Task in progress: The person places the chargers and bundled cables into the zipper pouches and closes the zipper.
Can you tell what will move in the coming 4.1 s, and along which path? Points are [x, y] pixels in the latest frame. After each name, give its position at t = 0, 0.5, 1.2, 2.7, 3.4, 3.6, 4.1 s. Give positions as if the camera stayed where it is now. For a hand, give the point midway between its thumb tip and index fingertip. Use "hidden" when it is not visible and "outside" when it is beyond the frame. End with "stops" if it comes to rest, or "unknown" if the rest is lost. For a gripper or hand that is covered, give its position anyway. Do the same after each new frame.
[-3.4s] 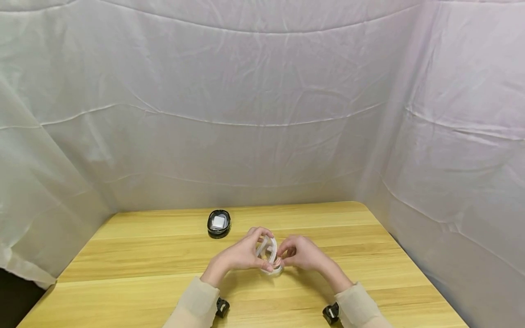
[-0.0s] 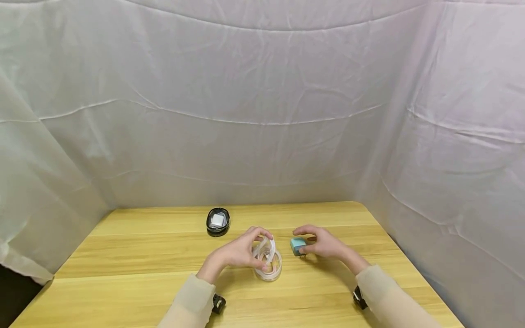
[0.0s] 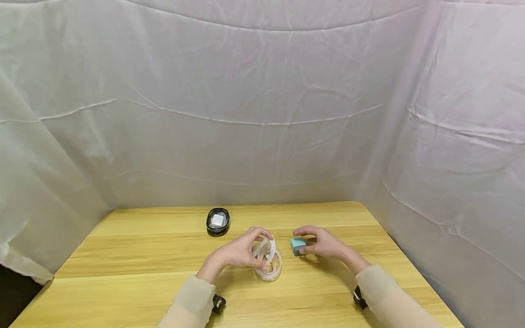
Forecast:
teal charger block: [299, 246] [298, 247] [297, 247] [276, 253] [268, 256] [268, 256] [267, 260]
right hand: [298, 243] [299, 246] [297, 244] [275, 252] [269, 259] [268, 259] [279, 247]

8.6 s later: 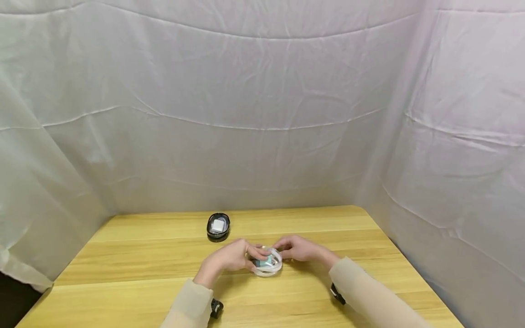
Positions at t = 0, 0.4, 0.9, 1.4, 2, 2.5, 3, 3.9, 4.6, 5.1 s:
right hand: [277, 254] [279, 254] [278, 254] [280, 255] [281, 256] [282, 257] [282, 257] [284, 258] [285, 261] [286, 263]

